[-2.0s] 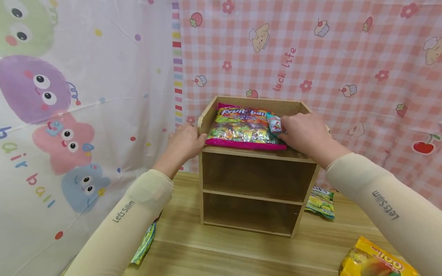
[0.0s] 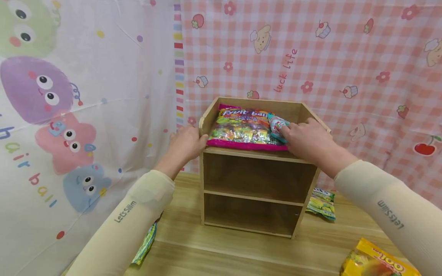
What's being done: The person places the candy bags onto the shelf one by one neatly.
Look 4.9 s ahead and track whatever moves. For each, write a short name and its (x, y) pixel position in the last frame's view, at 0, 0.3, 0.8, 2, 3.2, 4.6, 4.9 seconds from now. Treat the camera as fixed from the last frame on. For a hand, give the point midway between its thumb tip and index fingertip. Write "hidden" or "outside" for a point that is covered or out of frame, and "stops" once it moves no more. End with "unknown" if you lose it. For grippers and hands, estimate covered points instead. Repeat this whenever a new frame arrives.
right hand: (284, 139) (284, 138) (292, 148) (298, 144) (306, 142) (279, 138) (278, 128)

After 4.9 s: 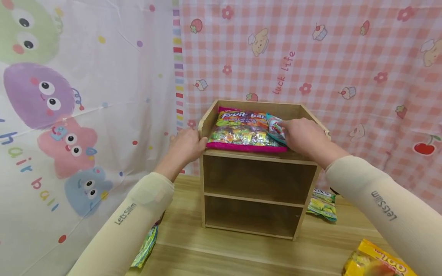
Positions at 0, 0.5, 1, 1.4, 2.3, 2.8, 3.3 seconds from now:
teal candy bag: (280, 130) (284, 127) (284, 128) (285, 128) (286, 131) (289, 135) (289, 135)
right hand: (276, 130) (271, 130) (272, 130) (272, 131) (281, 128) (310, 108) (329, 124)

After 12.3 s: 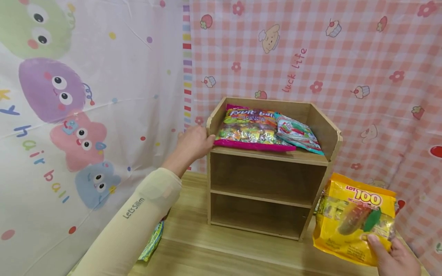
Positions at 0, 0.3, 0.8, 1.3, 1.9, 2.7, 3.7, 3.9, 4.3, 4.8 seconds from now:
yellow Lot 100 candy bag: (355, 220) (357, 218) (340, 221) (310, 222) (292, 198) (286, 185) (288, 182) (287, 184) (286, 183) (287, 181)
right hand: (362, 220) (366, 222) (349, 223) (317, 219) (300, 196) (303, 188) (283, 197) (285, 200) (276, 195) (271, 187)

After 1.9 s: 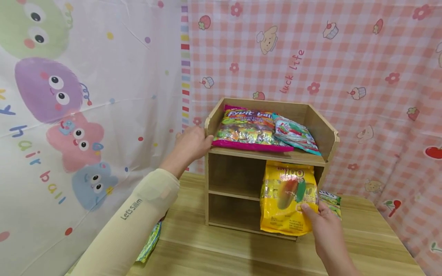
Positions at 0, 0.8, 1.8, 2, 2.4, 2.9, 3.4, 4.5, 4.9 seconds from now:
yellow Lot 100 candy bag: (289, 198) (284, 186) (286, 183) stops
right hand: (298, 197) (301, 189) (281, 197) (282, 200) (274, 196) (269, 188) (271, 187) (297, 200) (294, 198)

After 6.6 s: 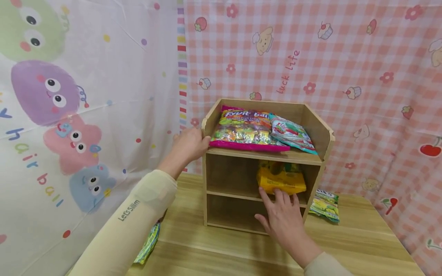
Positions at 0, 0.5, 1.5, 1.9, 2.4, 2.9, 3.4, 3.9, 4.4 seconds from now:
right hand: (255, 199) (259, 202) (271, 214) (278, 215) (291, 208) (308, 194) (316, 177) (317, 159) (314, 154)

